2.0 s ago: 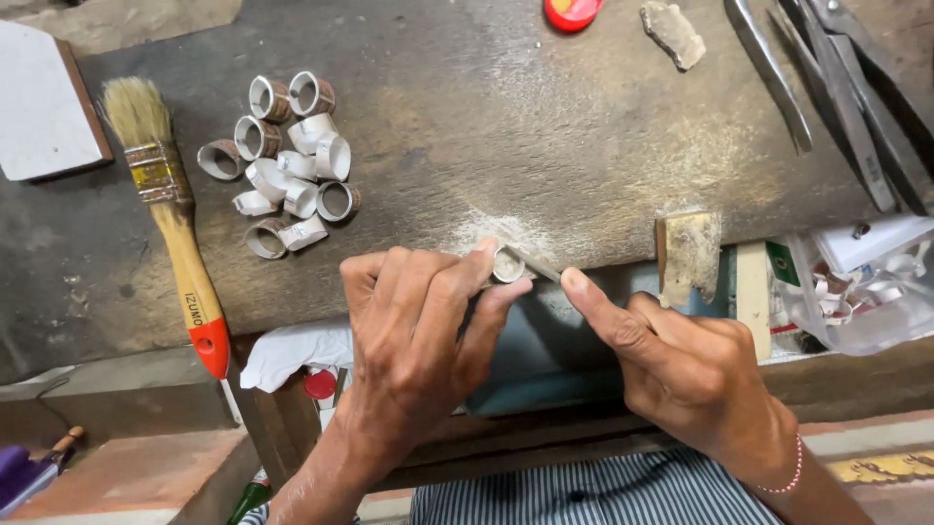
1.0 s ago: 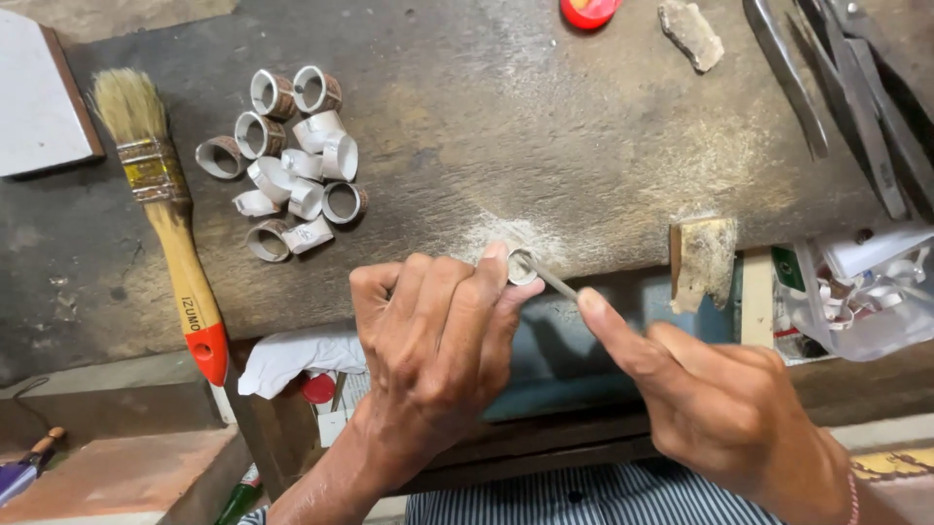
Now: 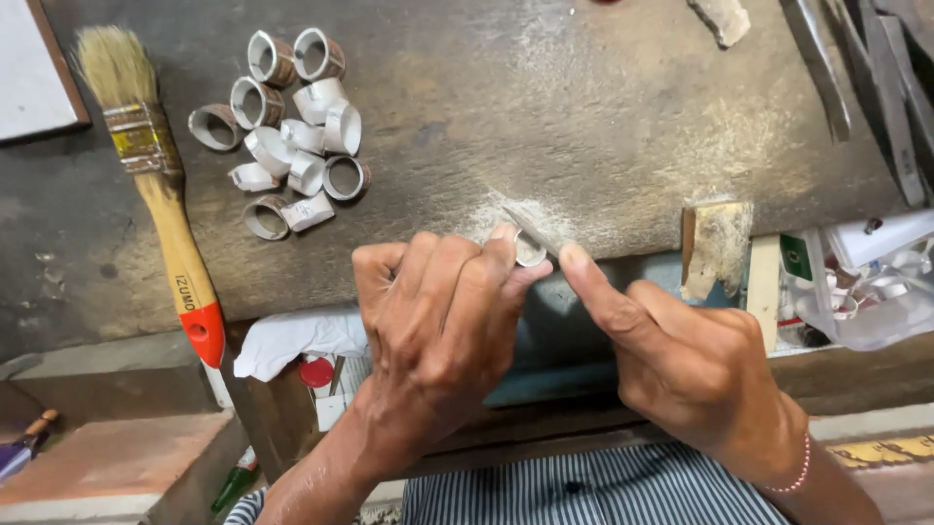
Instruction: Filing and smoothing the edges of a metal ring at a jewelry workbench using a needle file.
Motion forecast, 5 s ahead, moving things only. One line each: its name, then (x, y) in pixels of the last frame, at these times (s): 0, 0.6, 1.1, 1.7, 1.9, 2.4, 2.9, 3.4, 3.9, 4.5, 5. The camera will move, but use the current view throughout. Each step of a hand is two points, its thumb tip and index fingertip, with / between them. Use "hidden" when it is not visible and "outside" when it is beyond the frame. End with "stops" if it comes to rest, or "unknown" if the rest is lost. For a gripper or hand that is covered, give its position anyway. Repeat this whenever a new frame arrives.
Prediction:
silver metal ring: (528, 249) (534, 259) (530, 260) (531, 261) (533, 260) (530, 256) (541, 259) (538, 264) (535, 259) (535, 259) (548, 274)
needle file with red handle: (536, 232) (565, 245) (561, 274) (564, 269) (533, 229) (541, 235) (544, 238) (537, 247) (528, 229) (540, 231) (614, 241)
left hand: (538, 270)/(513, 251) (554, 284)/(511, 245) (542, 276)/(516, 252) (537, 272)/(515, 250) (529, 277)/(518, 255) (534, 275)/(514, 256) (544, 275)/(520, 259) (547, 277)/(520, 264) (540, 270)/(517, 268) (539, 265)/(512, 271) (544, 292)/(525, 278)
right hand: (630, 293)/(572, 261) (629, 319)/(604, 271) (635, 341)/(597, 300) (646, 338)/(604, 293) (615, 307)/(570, 259) (624, 311)/(585, 271) (630, 311)/(590, 265) (622, 315)/(578, 274) (623, 299)/(569, 256) (629, 301)/(585, 255) (650, 303)/(641, 239)

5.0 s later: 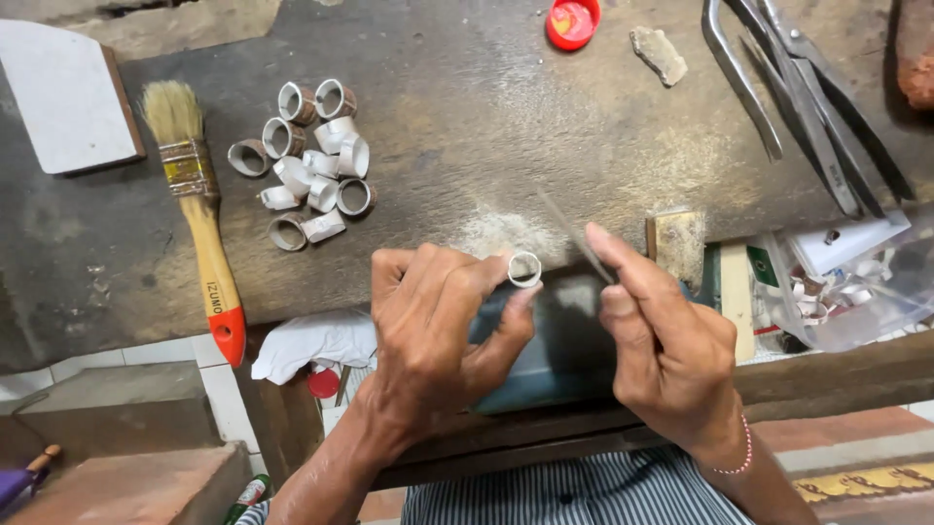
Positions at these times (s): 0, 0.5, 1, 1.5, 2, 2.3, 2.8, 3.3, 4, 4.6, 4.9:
silver metal ring: (524, 270) (583, 336) (588, 336) (571, 348) (545, 311) (549, 309) (557, 310) (562, 313) (574, 302) (580, 325) (582, 320)
needle file with red handle: (582, 245) (601, 310) (573, 311) (591, 286) (573, 273) (569, 266) (548, 261) (597, 280) (598, 330) (581, 314) (600, 302)
left hand: (521, 285)/(504, 273) (565, 352)/(575, 316) (573, 373)/(593, 308) (581, 384)/(570, 327) (558, 348)/(552, 290) (557, 337)/(556, 283) (568, 344)/(560, 289) (571, 349)/(555, 293) (576, 343)/(562, 288) (575, 348)/(573, 295) (576, 340)/(575, 305)
right hand: (615, 296)/(604, 243) (604, 342)/(605, 314) (596, 348)/(600, 328) (608, 333)/(603, 305) (596, 322)/(596, 284) (593, 305)/(592, 280) (592, 300)/(581, 292) (615, 318)/(604, 284) (609, 327)/(607, 318) (611, 323)/(603, 303) (622, 317)/(624, 299)

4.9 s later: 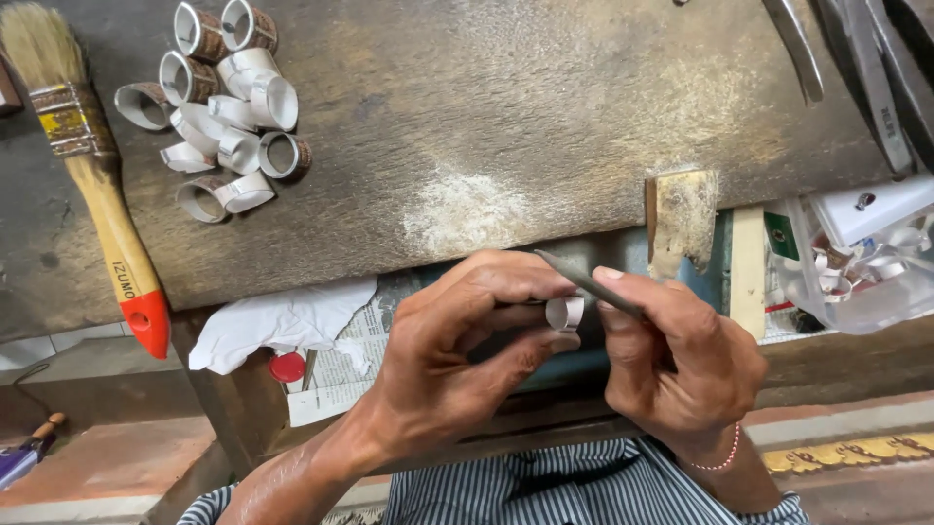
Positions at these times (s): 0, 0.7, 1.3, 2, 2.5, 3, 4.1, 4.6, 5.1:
silver metal ring: (565, 312) (500, 275) (494, 271) (495, 277) (497, 276) (496, 284) (483, 274) stops
needle file with red handle: (591, 286) (565, 250) (543, 232) (546, 254) (545, 256) (552, 283) (547, 285) stops
left hand: (557, 337)/(557, 294) (511, 309)/(488, 248) (502, 305)/(472, 236) (490, 297)/(469, 235) (494, 298)/(479, 239) (509, 329)/(492, 259) (491, 315)/(487, 243) (499, 302)/(480, 241) (505, 310)/(490, 248)
right hand: (616, 304)/(620, 282) (600, 308)/(607, 263) (583, 301)/(587, 255) (573, 304)/(569, 258) (570, 308)/(568, 260) (570, 308)/(559, 261) (561, 307)/(554, 264) (557, 307)/(544, 266) (571, 320)/(553, 261)

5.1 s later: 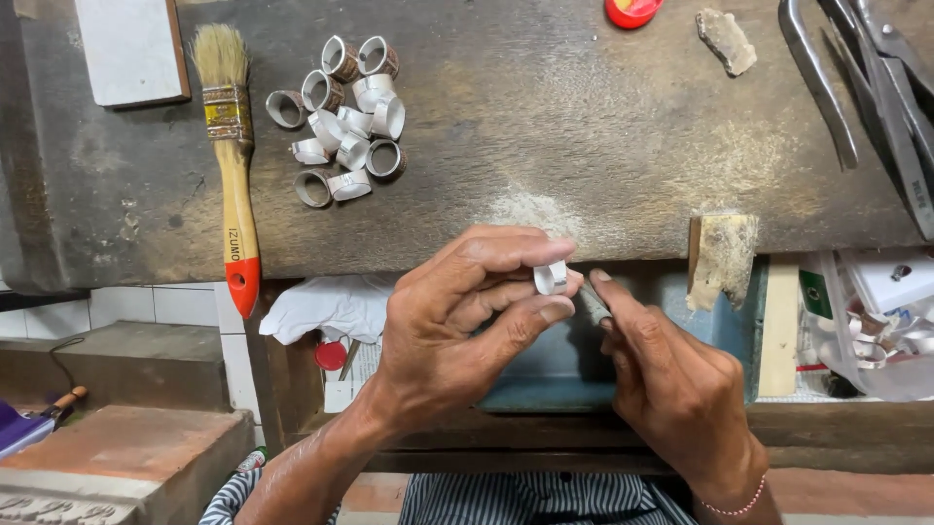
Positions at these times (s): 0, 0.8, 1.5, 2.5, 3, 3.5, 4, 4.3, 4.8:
silver metal ring: (550, 277) (553, 258) (553, 255) (560, 250) (567, 241) (568, 237) stops
needle file with red handle: (593, 300) (589, 253) (577, 260) (580, 265) (565, 228) (580, 247) (581, 249) (581, 248) (565, 217)
left hand: (565, 306)/(561, 249) (565, 264)/(550, 232) (573, 277)/(544, 232) (577, 263)/(548, 243) (578, 253)/(548, 241) (578, 249)/(555, 230) (582, 247)/(552, 228) (582, 247)/(552, 232) (575, 249)/(547, 225)
right hand: (615, 335)/(604, 280) (639, 326)/(629, 276) (617, 336)/(613, 283) (648, 340)/(616, 291) (627, 300)/(599, 253) (650, 313)/(617, 269) (653, 330)/(620, 276) (656, 327)/(618, 276) (626, 303)/(602, 242)

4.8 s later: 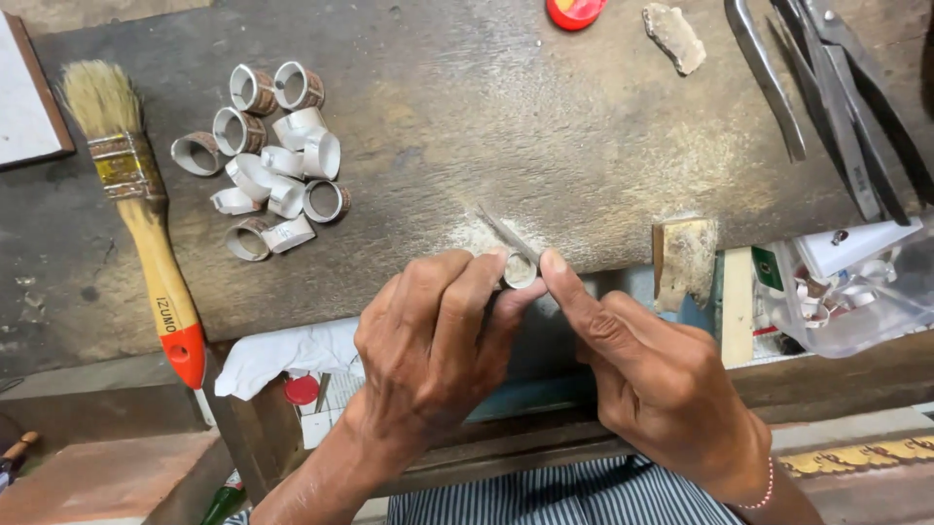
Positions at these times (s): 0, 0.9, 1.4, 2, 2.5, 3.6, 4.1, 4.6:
needle file with red handle: (517, 242) (514, 247) (532, 267) (509, 243) (517, 251) (514, 248) (534, 267) (536, 278)
left hand: (530, 288)/(498, 264) (512, 293)/(491, 267) (515, 289)/(492, 272) (509, 297)/(493, 275) (511, 295)/(488, 283) (508, 294)/(490, 284) (518, 287)/(486, 295) (513, 301)/(485, 290)
right hand: (586, 321)/(556, 270) (582, 321)/(550, 277) (602, 341)/(566, 296) (589, 313)/(549, 271) (595, 329)/(559, 281) (594, 316)/(552, 276) (618, 333)/(568, 295) (620, 345)/(578, 307)

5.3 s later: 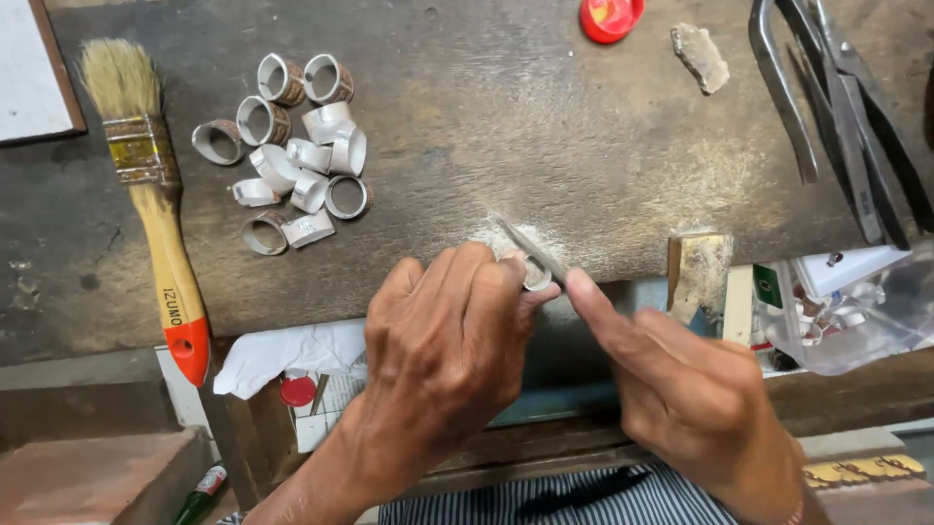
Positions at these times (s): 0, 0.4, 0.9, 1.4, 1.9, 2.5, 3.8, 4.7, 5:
silver metal ring: (534, 273) (534, 275) (540, 275) (581, 336) (625, 365) (620, 365) (615, 366) (601, 354) (597, 353)
needle file with red handle: (539, 255) (561, 261) (543, 264) (585, 287) (616, 300) (599, 301) (641, 299) (580, 265) (576, 264)
left hand: (542, 289)/(512, 294) (543, 293)/(512, 284) (545, 289)/(521, 278) (584, 366)/(567, 334) (622, 390)/(617, 350) (621, 387)/(611, 353) (612, 395)/(618, 343) (604, 380)/(597, 325) (596, 381)/(593, 328)
right hand: (617, 331)/(584, 287) (637, 332)/(601, 290) (626, 343)/(578, 296) (626, 362)/(607, 317) (618, 352)/(610, 337) (621, 356)/(601, 343) (648, 351)/(638, 322) (616, 348)/(614, 290) (624, 331)/(617, 289)

